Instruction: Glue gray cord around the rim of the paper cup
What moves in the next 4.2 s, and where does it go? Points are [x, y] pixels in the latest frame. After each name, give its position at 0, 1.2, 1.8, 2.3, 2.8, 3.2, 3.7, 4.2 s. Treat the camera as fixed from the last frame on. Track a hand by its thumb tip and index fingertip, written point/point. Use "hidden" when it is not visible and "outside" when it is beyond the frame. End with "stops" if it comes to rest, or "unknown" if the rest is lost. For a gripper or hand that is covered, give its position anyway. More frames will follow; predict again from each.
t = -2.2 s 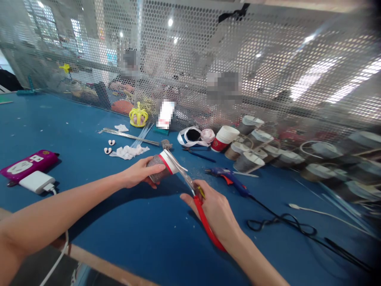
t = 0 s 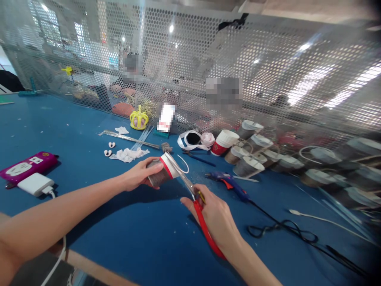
thin white paper rim strip: [185, 164] [180, 170] [183, 164] [181, 166] [184, 158] [182, 162] [182, 158] [183, 161]

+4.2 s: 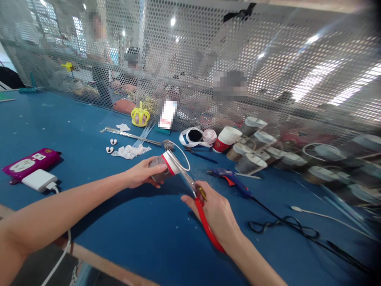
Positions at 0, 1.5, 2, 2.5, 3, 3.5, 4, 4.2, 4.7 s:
paper cup wrapped in gray cord: [164, 167] [163, 166] [163, 165] [164, 165] [151, 149] [148, 145] [162, 154] [166, 158] [161, 154]
scissors with red and yellow handles: [198, 199] [199, 200] [199, 200] [200, 199] [210, 198] [196, 216] [193, 219] stops
thin white paper rim strip: [185, 158] [181, 169] [181, 169] [180, 172] [178, 178] [178, 178] [173, 172] [174, 176] [179, 167]
left hand: [167, 166]/[168, 165] [167, 167]/[167, 164] [167, 167]/[167, 161] [167, 169]/[167, 159] [141, 134]/[160, 149] [137, 134]/[153, 144] [158, 151]/[161, 148] [160, 156]/[162, 148] [156, 150]/[159, 148]
right hand: [183, 195]/[192, 190] [183, 195]/[193, 192] [184, 195]/[193, 193] [185, 194]/[194, 192] [194, 200]/[198, 191] [202, 224]/[189, 205] [186, 189]/[185, 186] [179, 184]/[180, 182] [177, 190]/[178, 181]

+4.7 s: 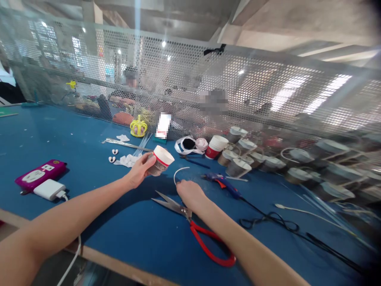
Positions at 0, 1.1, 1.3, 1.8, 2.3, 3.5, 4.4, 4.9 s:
paper cup wrapped in gray cord: [160, 161] [166, 170] [167, 176] [169, 178] [168, 178] [166, 174] [171, 169] [187, 159]
left hand: [156, 158]/[158, 156] [168, 175]/[164, 160] [171, 186]/[166, 162] [172, 189]/[168, 163] [171, 186]/[167, 162] [166, 167]/[165, 164] [158, 158]/[170, 183] [174, 204]/[177, 203]
right hand: [175, 194]/[176, 187] [204, 169]/[198, 178] [178, 168]/[181, 178] [181, 165]/[183, 179] [179, 171]/[178, 176] [179, 174]/[175, 175] [182, 169]/[180, 173] [195, 162]/[194, 163]

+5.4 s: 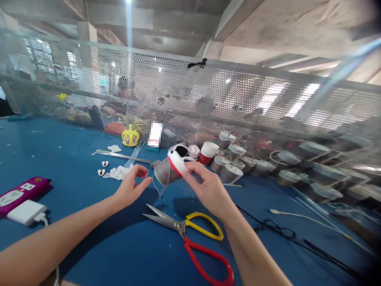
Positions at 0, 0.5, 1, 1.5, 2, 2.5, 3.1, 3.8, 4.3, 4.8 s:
paper cup wrapped in gray cord: [170, 168] [164, 204] [162, 194] [162, 195] [161, 195] [164, 193] [163, 193] [170, 192] [164, 194] [164, 193]
left hand: [150, 179]/[148, 176] [159, 207]/[158, 198] [162, 208]/[155, 203] [159, 189]/[152, 199] [154, 186]/[149, 197] [149, 177]/[151, 182] [149, 173]/[151, 178] [154, 182]/[157, 187] [159, 194]/[159, 191] [161, 203]/[162, 192]
right hand: [183, 172]/[180, 173] [174, 197]/[169, 198] [160, 212]/[158, 183] [163, 206]/[164, 185] [169, 207]/[164, 185] [163, 204]/[167, 183] [161, 205]/[165, 185] [178, 185]/[166, 188] [169, 193]/[164, 186] [162, 201]/[169, 185]

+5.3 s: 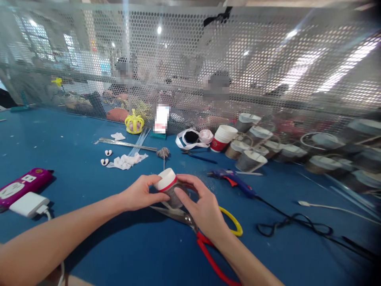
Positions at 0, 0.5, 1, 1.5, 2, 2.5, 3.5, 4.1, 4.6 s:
blue hot glue gun: [233, 179] [233, 179] [233, 179] [233, 179] [228, 177] [226, 175] [218, 187] [205, 200] [204, 201]
left hand: [169, 197]/[166, 194] [169, 194]/[167, 189] [167, 194]/[167, 191] [171, 193]/[168, 193] [174, 193]/[170, 193] [174, 190]/[174, 188] [172, 190]/[169, 183] [172, 190]/[172, 182] [173, 191]/[173, 183]
right hand: [178, 188]/[178, 179] [178, 189]/[181, 195] [174, 194]/[177, 199] [180, 191]/[181, 190] [230, 177]/[231, 174] [214, 187]/[215, 188] [207, 201]/[206, 203] [198, 199]/[196, 207] [198, 201]/[196, 209]

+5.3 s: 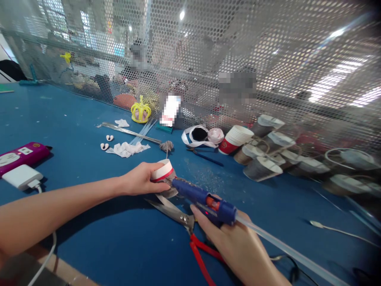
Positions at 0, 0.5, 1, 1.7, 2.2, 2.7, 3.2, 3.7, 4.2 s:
blue hot glue gun: [207, 203] [210, 201] [209, 200] [204, 205] [215, 192] [216, 194] [214, 195] [214, 190] [204, 203]
right hand: [200, 208]/[194, 209] [205, 212]/[193, 209] [209, 219]/[195, 208] [199, 212]/[191, 212] [203, 196]/[202, 207] [204, 195]/[200, 208] [203, 200]/[197, 211] [205, 201]/[199, 205] [198, 214]/[190, 210]

